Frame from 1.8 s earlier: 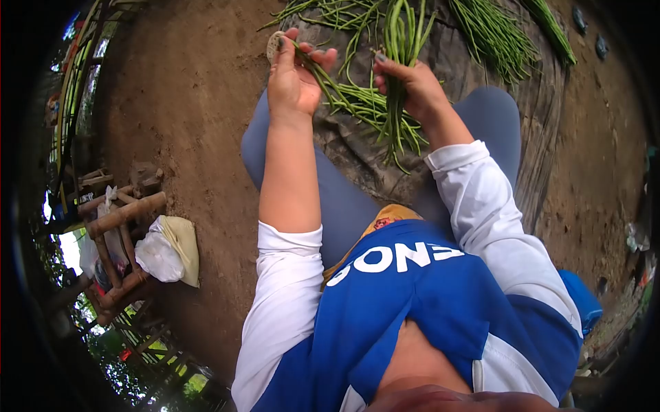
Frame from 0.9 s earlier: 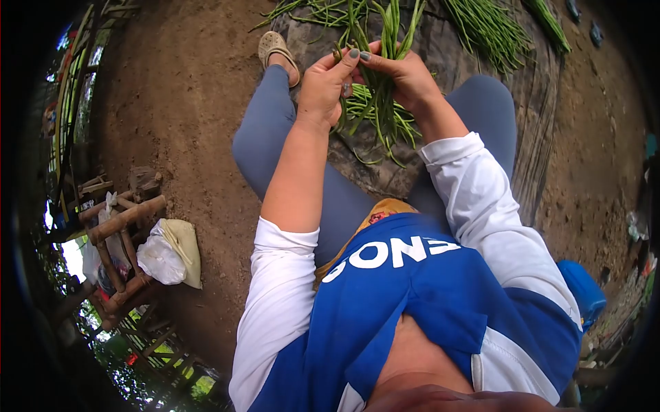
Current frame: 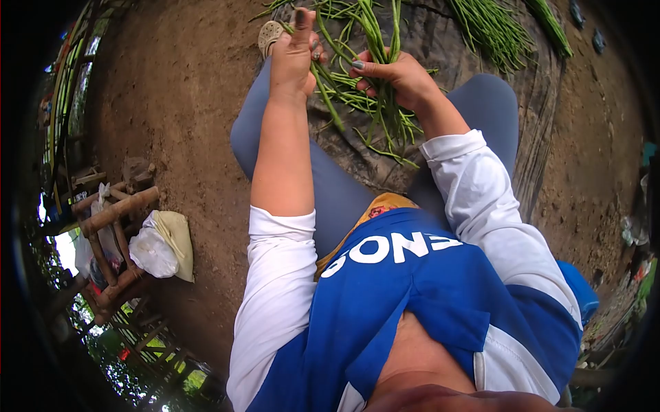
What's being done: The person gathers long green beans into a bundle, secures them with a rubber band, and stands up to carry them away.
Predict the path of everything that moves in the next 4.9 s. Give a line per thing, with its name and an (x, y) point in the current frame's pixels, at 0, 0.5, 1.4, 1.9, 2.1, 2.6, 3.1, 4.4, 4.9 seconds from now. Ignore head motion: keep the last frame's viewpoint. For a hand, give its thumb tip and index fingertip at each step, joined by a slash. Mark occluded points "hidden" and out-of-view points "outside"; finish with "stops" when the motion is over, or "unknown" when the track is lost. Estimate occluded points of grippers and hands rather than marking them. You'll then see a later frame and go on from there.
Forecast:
bundle of long green beans: (379, 72) (377, 70) (328, 57) (357, 57) (339, 59) (342, 76) (342, 58) hidden (342, 70)
left hand: (305, 17)/(314, 23) (320, 27)/(330, 42) (276, 13)/(285, 24) (342, 26)/(349, 27) (304, 14)/(317, 16) (326, 25)/(334, 22) (327, 17)/(337, 16) unknown
right hand: (362, 64)/(359, 61) (361, 61)/(359, 58) (365, 54)/(362, 64) (374, 44)/(367, 51) (369, 51)/(364, 56) (372, 43)/(365, 57) (365, 52)/(361, 60) unknown

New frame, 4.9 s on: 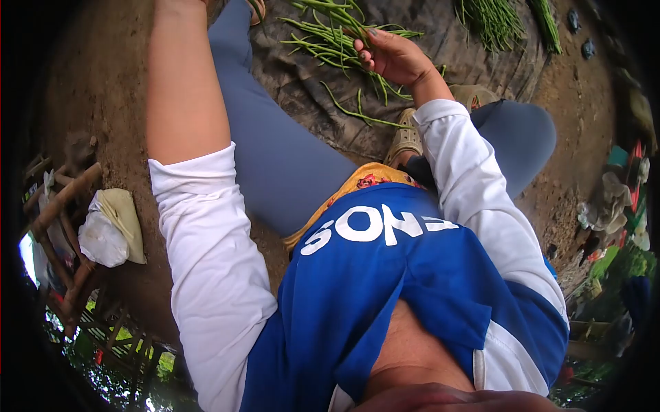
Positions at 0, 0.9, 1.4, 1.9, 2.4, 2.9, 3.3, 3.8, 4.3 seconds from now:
bundle of long green beans: (335, 14) outside outside outside outside (318, 9) (333, 18) outside (353, 7)
left hand: outside outside outside/(393, 13) outside outside outside outside outside outside
right hand: (377, 30)/(355, 33) outside outside (509, 36)/(490, 15) (410, 65)/(413, 59) (405, 78)/(411, 70) (429, 38)/(434, 42) outside (420, 2)/outside

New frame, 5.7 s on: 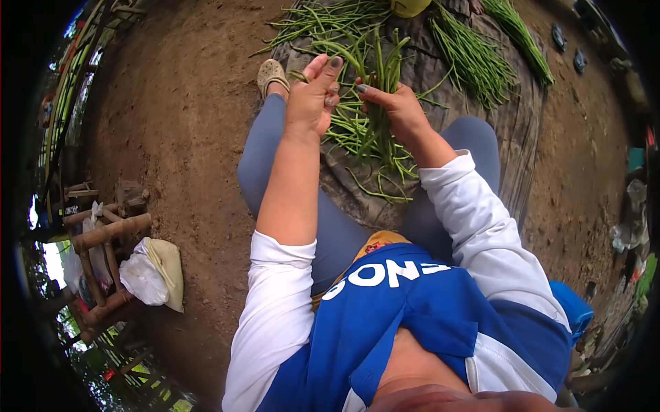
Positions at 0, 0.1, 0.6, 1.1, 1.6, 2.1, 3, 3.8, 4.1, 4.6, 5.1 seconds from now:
bundle of long green beans: (382, 98) (379, 99) (378, 103) (378, 104) (384, 114) (362, 108) (354, 117) (360, 121) (367, 127) (351, 117) (329, 123)
left hand: (336, 62)/(326, 57) (345, 65)/(331, 54) (296, 56)/(311, 54) (345, 72)/(348, 79) (386, 91)/(380, 92) (325, 58)/(330, 66) (348, 71)/(352, 72) (345, 70)/(360, 79) (367, 79)/(370, 79) (327, 66)/(337, 70) (259, 39)/(272, 49)
right hand: (365, 88)/(360, 82) (361, 94)/(358, 87) (369, 85)/(365, 82) (367, 86)/(366, 83) (390, 69)/(377, 77) (370, 83)/(361, 93) (384, 73)/(370, 81) (378, 75)/(369, 78) (387, 72)/(375, 73) (354, 101)/(359, 91) (342, 159)/(336, 150)

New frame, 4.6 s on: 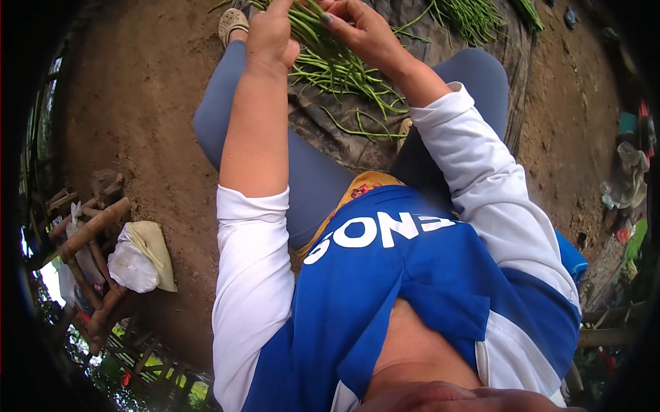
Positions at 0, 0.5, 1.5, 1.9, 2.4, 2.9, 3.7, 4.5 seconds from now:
bundle of long green beans: (322, 39) (295, 47) (267, 61) (312, 40) (239, 31) (244, 20) (291, 32) (225, 10)
single long green bean: (356, 132) (356, 132) (368, 24) (341, 20) hidden hidden hidden hidden
left hand: outside outside outside/(275, 2) (336, 14)/(337, 12) outside outside outside outside
right hand: (324, 20)/(329, 12) (314, 89)/(307, 81) (381, 21)/(374, 23) (365, 24)/(358, 28) (368, 95)/(369, 94) (408, 32)/(407, 28) outside (367, 27)/(372, 19)

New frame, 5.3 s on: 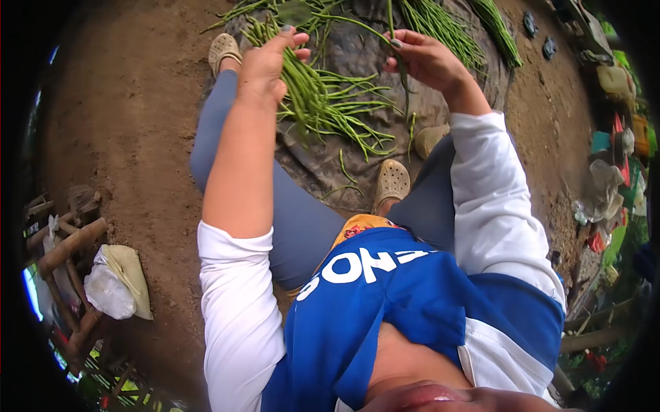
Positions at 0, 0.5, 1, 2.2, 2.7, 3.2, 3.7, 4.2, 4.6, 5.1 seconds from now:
bundle of long green beans: (297, 77) (305, 75) (299, 105) (262, 93) (306, 106) (273, 95) (256, 103) (253, 101) (252, 100) (301, 101)
single long green bean: hidden hidden hidden hidden hidden hidden hidden hidden (380, 64) (351, 76)
left hand: (290, 29)/(294, 32) (276, 19)/(288, 21) (218, 14)/(227, 15) (202, 19)/(212, 22) (289, 27)/(299, 31) (199, 22)/(206, 21) (196, 20)/(198, 19) unknown
right hand: (399, 43)/(385, 39) (377, 70)/(364, 69) (335, 64)/(333, 67) (391, 87)/(393, 86) (395, 44)/(387, 42) (369, 92)/(362, 85) (336, 99)/(335, 97) unknown

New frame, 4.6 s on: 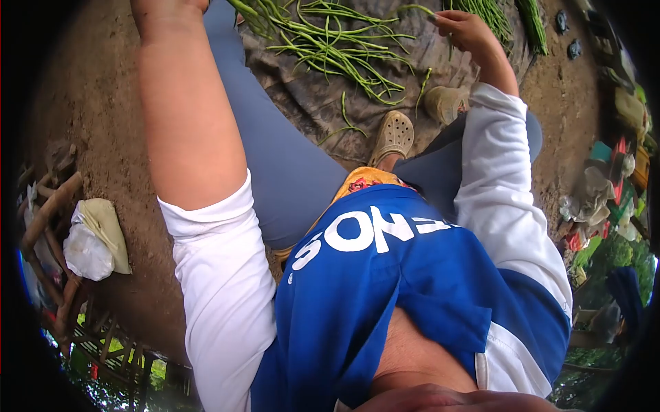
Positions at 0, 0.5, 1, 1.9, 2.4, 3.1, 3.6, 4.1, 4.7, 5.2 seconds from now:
bundle of long green beans: (260, 14) (326, 26) (294, 23) (281, 30) (310, 30) outside (241, 8) (304, 17) (301, 16) (275, 22)
single long green bean: (415, 8) (398, 10) (362, 17) hidden hidden hidden hidden hidden hidden hidden
single long green bean: hidden hidden hidden hidden hidden hidden (401, 27) outside outside hidden
right hand: (435, 19)/(433, 18) (415, 28)/(412, 19) (382, 24)/(381, 16) (446, 1)/(440, 4) (407, 10)/(395, 14) (395, 67)/(396, 65) (445, 37)/(434, 34) outside (375, 14)/(356, 10) (341, 29)/(335, 30)

